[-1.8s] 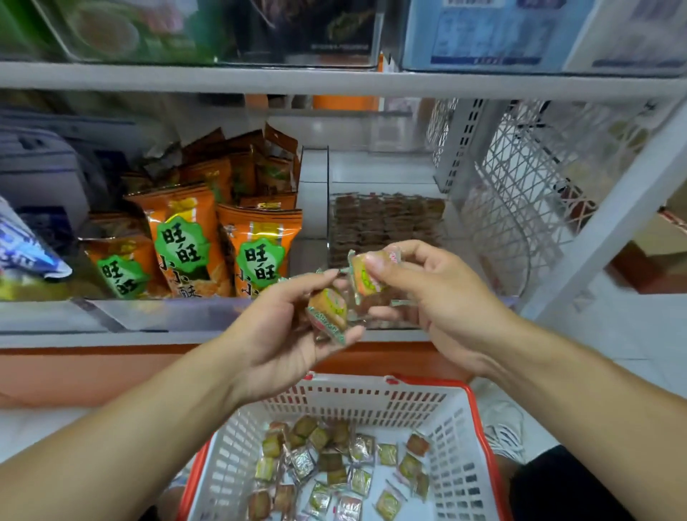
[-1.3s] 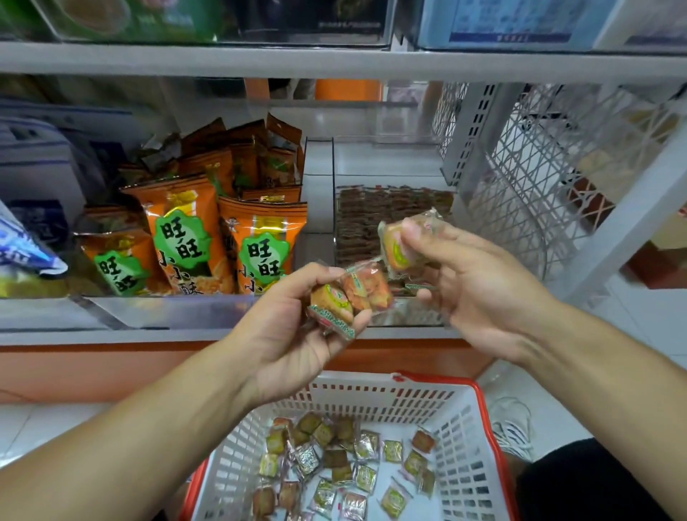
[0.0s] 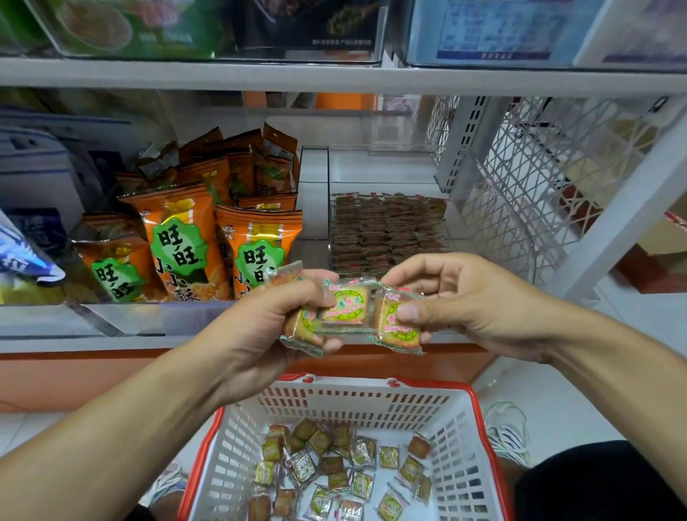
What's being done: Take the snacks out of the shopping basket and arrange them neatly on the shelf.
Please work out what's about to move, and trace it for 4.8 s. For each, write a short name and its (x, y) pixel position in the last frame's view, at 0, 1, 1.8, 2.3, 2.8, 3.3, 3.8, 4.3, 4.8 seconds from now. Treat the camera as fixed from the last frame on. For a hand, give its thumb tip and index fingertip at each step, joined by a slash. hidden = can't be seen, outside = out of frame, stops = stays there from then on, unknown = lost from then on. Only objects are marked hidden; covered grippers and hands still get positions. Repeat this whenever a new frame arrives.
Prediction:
stack of small wrapped cakes: (395, 319) (365, 356) (384, 375) (381, 367) (458, 224) (444, 211) (442, 206) (435, 210) hidden
few small wrapped cakes: (304, 325) (330, 358) (340, 370) (342, 357) (365, 301) (373, 290) (374, 295) (375, 297) (370, 292)
left hand: (336, 310)/(345, 284) (359, 286)/(393, 328) (360, 289)/(385, 337) (360, 286)/(390, 344) (368, 233)/(394, 274) (378, 231)/(396, 272) (382, 236)/(395, 276) (383, 241)/(396, 278) (360, 226)/(392, 273)
right hand: (402, 318)/(384, 290) (376, 374)/(357, 334) (396, 403)/(353, 359) (395, 401)/(353, 318) (442, 238)/(448, 209) (454, 215)/(454, 203) (459, 212)/(456, 201) (442, 226)/(443, 203) (445, 202)/(438, 187)

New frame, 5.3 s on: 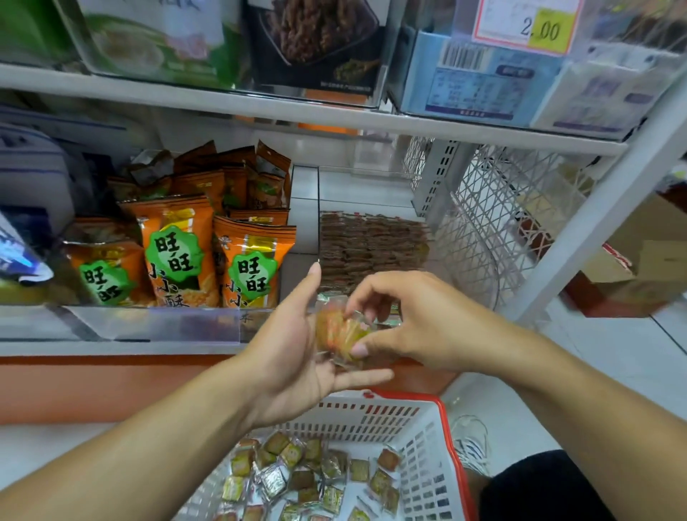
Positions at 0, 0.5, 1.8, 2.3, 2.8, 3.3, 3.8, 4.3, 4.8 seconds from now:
few small wrapped cakes: (341, 331) (352, 344) (426, 247) (419, 244) hidden hidden hidden hidden hidden
left hand: (326, 261)/(388, 318) (325, 327)/(341, 305) (388, 360)/(386, 284) (380, 363)/(389, 294) (272, 495)/(267, 462) outside outside outside outside
right hand: (353, 351)/(351, 317) (372, 356)/(356, 332) (438, 249)/(435, 254) (430, 246)/(430, 248) (330, 417)/(319, 406) outside/(308, 515) outside outside outside

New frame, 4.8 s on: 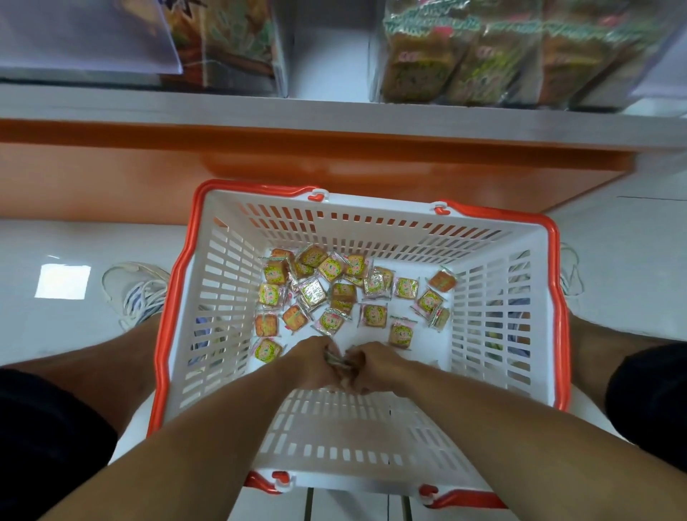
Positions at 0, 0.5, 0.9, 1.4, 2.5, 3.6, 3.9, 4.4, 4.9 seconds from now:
stack of small wrapped cakes: (346, 367) (344, 350) (408, 201) hidden hidden hidden hidden hidden hidden
few small wrapped cakes: (333, 361) (316, 343) (330, 222) hidden hidden hidden hidden hidden hidden
left hand: (338, 382)/(337, 364) (323, 339)/(329, 335) (364, 230)/(407, 211) unknown
right hand: (352, 382)/(349, 370) (348, 369)/(345, 365) (420, 248)/(411, 226) unknown

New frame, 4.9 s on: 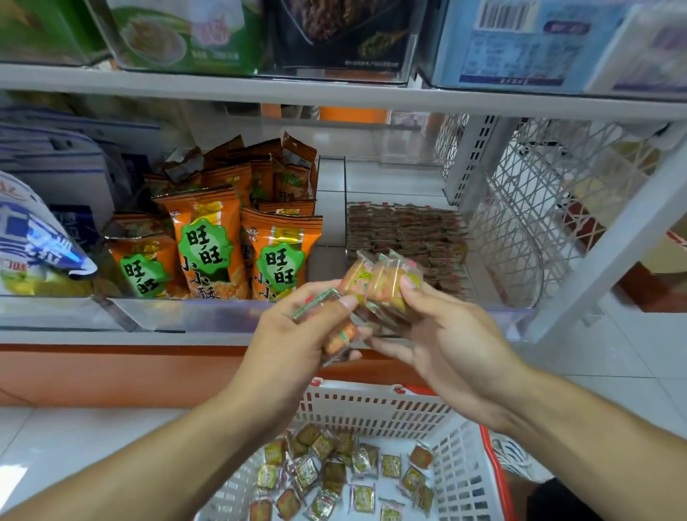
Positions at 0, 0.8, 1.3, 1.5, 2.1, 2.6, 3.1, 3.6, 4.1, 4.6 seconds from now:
stack of small wrapped cakes: (383, 286) (465, 234) (462, 251) (462, 251) hidden hidden hidden hidden hidden hidden
few small wrapped cakes: (333, 325) (366, 322) (363, 319) (360, 321) (355, 332) (378, 306) (391, 307) (424, 295) (478, 265) hidden
left hand: (352, 302)/(358, 291) (390, 305)/(388, 288) (383, 304)/(379, 290) (381, 304)/(375, 292) (334, 291)/(395, 307) (373, 324)/(370, 295) (359, 310)/(347, 291) (382, 311)/(382, 292) (408, 372)/(417, 306) (389, 392)/(400, 363)
right hand: (396, 282)/(364, 277) (458, 248)/(458, 241) (468, 263)/(462, 244) (470, 263)/(462, 243) (343, 382)/(335, 293) (385, 318)/(384, 289) (421, 307)/(409, 283) (426, 307)/(425, 280) (482, 265)/(478, 258) (470, 252)/(470, 240)

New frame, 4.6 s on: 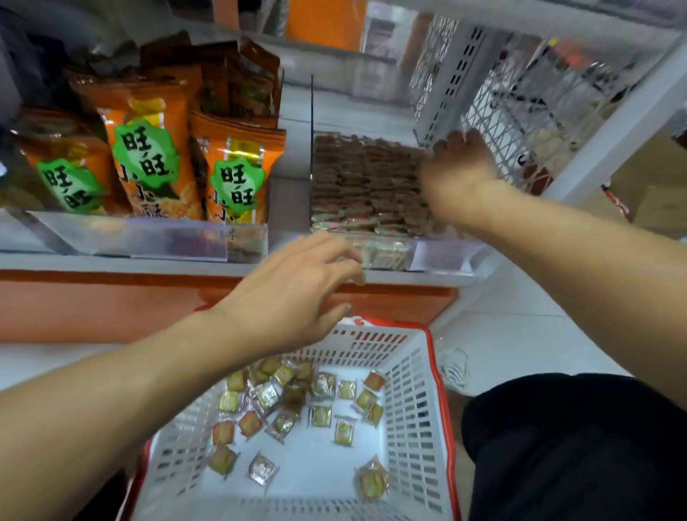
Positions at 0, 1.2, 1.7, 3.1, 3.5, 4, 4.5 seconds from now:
handful of small wrapped cakes: hidden (285, 423) (292, 405) (340, 243) (357, 221) (347, 224) (353, 228)
small wrapped orange cakes: hidden hidden hidden (322, 266) (319, 250) (324, 254) (334, 259)
left hand: (352, 309)/(364, 282) (262, 414)/(277, 395) (277, 413)/(283, 391) (339, 227)/(355, 235) (335, 222)/(335, 230) (342, 217)/(350, 213) (348, 219)/(357, 215)
right hand: (441, 180)/(442, 169) (292, 435)/(293, 401) (292, 423)/(292, 390) (384, 259)/(350, 225) (387, 220)/(365, 209) (377, 216)/(358, 210) (390, 230)/(356, 223)

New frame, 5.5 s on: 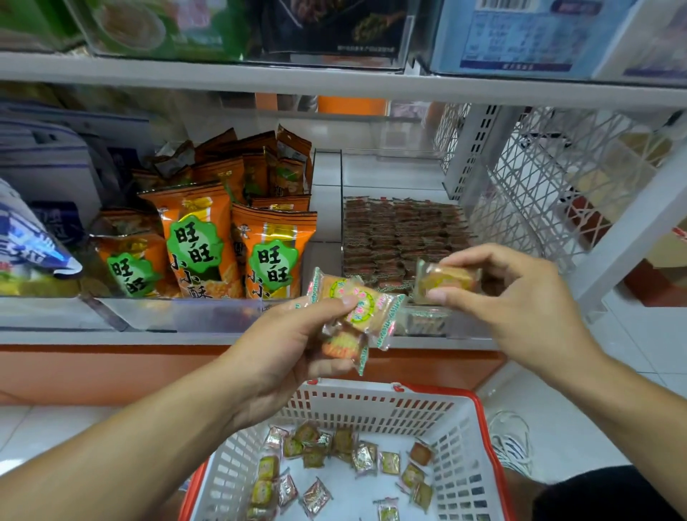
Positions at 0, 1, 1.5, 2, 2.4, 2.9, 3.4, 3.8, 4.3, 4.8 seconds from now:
handful of small wrapped cakes: (354, 317) (371, 323) (382, 337) (383, 372) (394, 341) (378, 335) (392, 341) (393, 394) (408, 335) (476, 279)
small wrapped orange cakes: (343, 344) (352, 352) (354, 371) (356, 420) (362, 383) (364, 371) (347, 382) (345, 407) (355, 342) (371, 333)
left hand: (360, 306)/(365, 316) (361, 302)/(377, 314) (370, 324)/(382, 342) (395, 371)/(401, 394) (377, 329)/(397, 350) (380, 332)/(392, 327) (373, 341)/(385, 340) (389, 375)/(369, 394) (399, 368)/(388, 340) (400, 329)/(385, 305)
right hand: (433, 297)/(440, 267) (410, 314)/(384, 317) (414, 338)/(390, 312) (422, 365)/(400, 339) (444, 340)/(444, 313) (409, 342)/(384, 325) (433, 362)/(409, 317) (421, 419)/(376, 344) (428, 365)/(399, 320) (474, 289)/(482, 280)

